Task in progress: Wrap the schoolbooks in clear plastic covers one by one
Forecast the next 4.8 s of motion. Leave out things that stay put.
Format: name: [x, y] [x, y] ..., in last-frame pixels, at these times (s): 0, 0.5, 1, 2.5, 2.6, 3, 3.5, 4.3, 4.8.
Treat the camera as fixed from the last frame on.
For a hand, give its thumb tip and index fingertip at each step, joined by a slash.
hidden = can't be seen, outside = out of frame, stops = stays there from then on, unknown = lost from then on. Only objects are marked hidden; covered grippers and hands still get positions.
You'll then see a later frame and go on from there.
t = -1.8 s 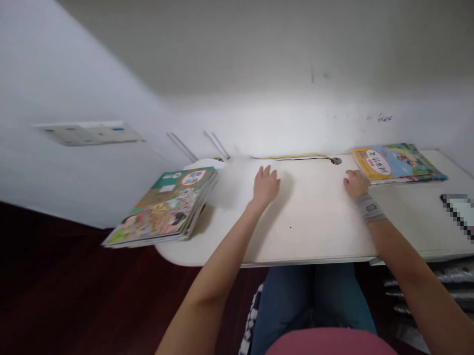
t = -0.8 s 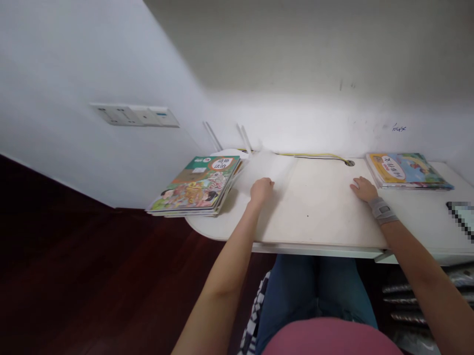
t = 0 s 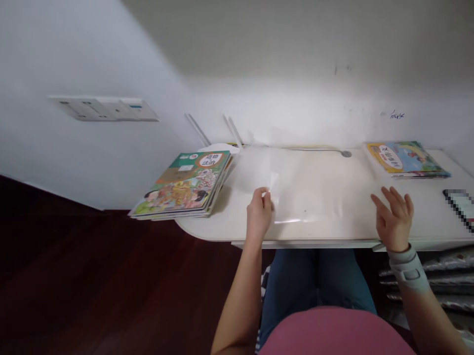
clear plastic book cover: [310, 185] [316, 205] [300, 202] stops
green illustrated schoolbook: [185, 181] [185, 181] [184, 181] [325, 198] [326, 198] [317, 200] [316, 201] [303, 197] [291, 198]
left hand: [268, 194]/[270, 191] [271, 208]/[271, 203] [214, 188]/[206, 180] [304, 196]/[307, 193] [301, 200]/[304, 196] [289, 201]/[290, 196] [290, 203]/[290, 201] [276, 206]/[277, 197] [263, 211]/[263, 201]
right hand: [379, 209]/[369, 195] [362, 227]/[356, 217] [367, 214]/[367, 203] [363, 216]/[362, 205] [363, 216]/[362, 205] [363, 216]/[363, 205] [349, 216]/[348, 205] [330, 219]/[335, 201] [331, 219]/[335, 205]

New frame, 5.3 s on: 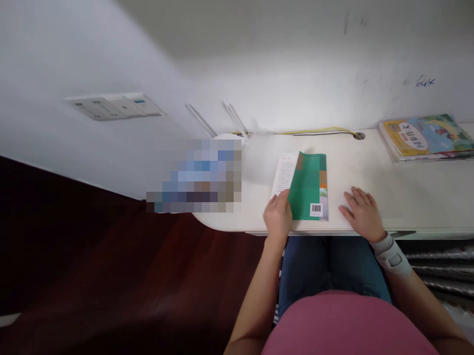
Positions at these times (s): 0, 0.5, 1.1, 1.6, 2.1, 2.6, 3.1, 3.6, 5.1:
green illustrated schoolbook: [301, 186] [310, 185] [314, 189] [315, 190] stops
left hand: [283, 198]/[289, 191] [344, 219]/[342, 191] [357, 214]/[358, 200] [363, 213]/[365, 201] [366, 217]/[366, 204] [367, 215]/[369, 201] [368, 215]/[368, 202] [361, 194]/[356, 177] [366, 205]/[353, 184]
right hand: [342, 207]/[345, 194] [340, 198]/[340, 210] [365, 210]/[365, 197] [366, 212]/[368, 195] [363, 213]/[368, 192] [473, 202]/outside [429, 196]/[426, 189] [367, 205]/[364, 193] [374, 202]/[373, 188]

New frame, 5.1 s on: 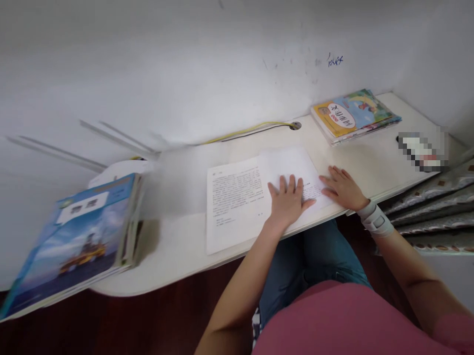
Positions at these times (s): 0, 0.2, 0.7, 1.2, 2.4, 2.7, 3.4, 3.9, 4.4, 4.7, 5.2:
green illustrated schoolbook: [264, 199] [264, 198] [265, 196] [268, 196] [273, 193] [274, 191] [274, 191] [280, 188] stops
right hand: [323, 191]/[320, 178] [321, 194]/[319, 178] [320, 194]/[318, 179] [321, 194]/[317, 179] [321, 194]/[317, 179] [322, 192]/[318, 178] [321, 193]/[317, 179] [322, 193]/[319, 179] [299, 201]/[298, 185] [294, 202]/[297, 185] [298, 201]/[301, 184]

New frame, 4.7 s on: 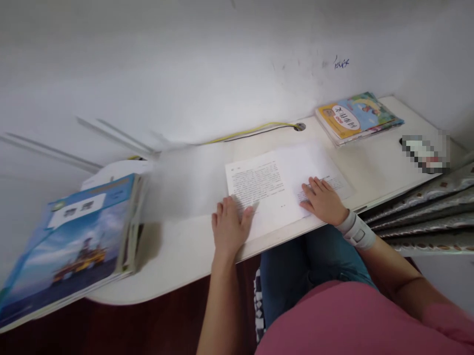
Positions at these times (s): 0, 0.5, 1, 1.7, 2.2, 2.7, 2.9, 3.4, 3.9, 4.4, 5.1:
clear plastic book cover: [270, 199] [270, 199] [270, 199] [270, 199] [270, 199] [270, 199] [270, 199] [270, 199] [271, 202] [280, 200] [277, 200]
green illustrated schoolbook: [283, 191] [285, 189] [289, 189] [292, 187] [292, 186] [295, 182] [297, 188] [296, 188] [300, 185] [312, 179] [304, 184]
left hand: [248, 208]/[229, 198] [245, 209]/[234, 199] [244, 208]/[235, 200] [243, 215]/[240, 204] [241, 212]/[246, 208] [291, 207]/[277, 193] [293, 212]/[282, 196] [276, 211]/[261, 197] [261, 218]/[249, 197] [261, 219]/[258, 206] [264, 219]/[258, 205]
right hand: [301, 203]/[303, 185] [305, 201]/[307, 184] [310, 202]/[310, 185] [285, 228]/[283, 210] [280, 232]/[281, 211] unknown

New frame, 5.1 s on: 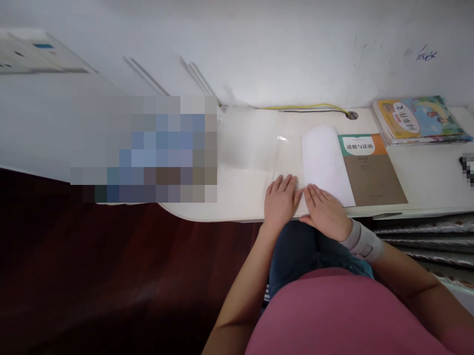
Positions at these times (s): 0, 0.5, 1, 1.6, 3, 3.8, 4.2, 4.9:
left hand: [301, 190]/[297, 177] [306, 199]/[308, 185] [308, 199]/[308, 185] [308, 199]/[306, 184] [323, 191]/[320, 180] [320, 197]/[321, 187] [324, 191]/[325, 180] [337, 192]/[334, 179]
right hand: [301, 216]/[304, 189] [297, 216]/[303, 186] [311, 179]/[308, 163] [303, 175]/[303, 159] [342, 180]/[339, 165] [346, 187]/[343, 173] [345, 186]/[344, 173] [341, 188]/[343, 174]

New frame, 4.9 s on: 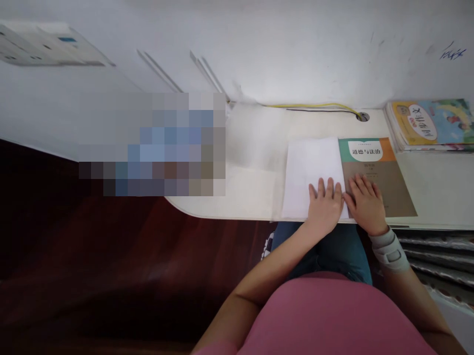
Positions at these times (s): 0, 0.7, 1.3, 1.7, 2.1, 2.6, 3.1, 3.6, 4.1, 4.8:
clear plastic book cover: [332, 180] [332, 180] [324, 204] [335, 178] [334, 181] [334, 177] stops
green illustrated schoolbook: [344, 178] [344, 178] [347, 189] [337, 180] [335, 184] [337, 181] stops
left hand: [341, 199]/[339, 184] [303, 199]/[305, 183] [300, 216]/[311, 212] [318, 178]/[307, 154] [307, 170]/[304, 155] [302, 141]/[300, 137] [301, 144]/[304, 140] [305, 145]/[308, 136] [340, 163]/[330, 150] [316, 158]/[306, 146]
right hand: [345, 194]/[349, 180] [343, 196]/[345, 180] [341, 216]/[334, 198] [376, 187]/[379, 176] [371, 174]/[371, 163] [373, 148]/[371, 143] [375, 149]/[369, 142] [374, 151]/[367, 142] [375, 144]/[370, 138] [355, 158]/[360, 146]

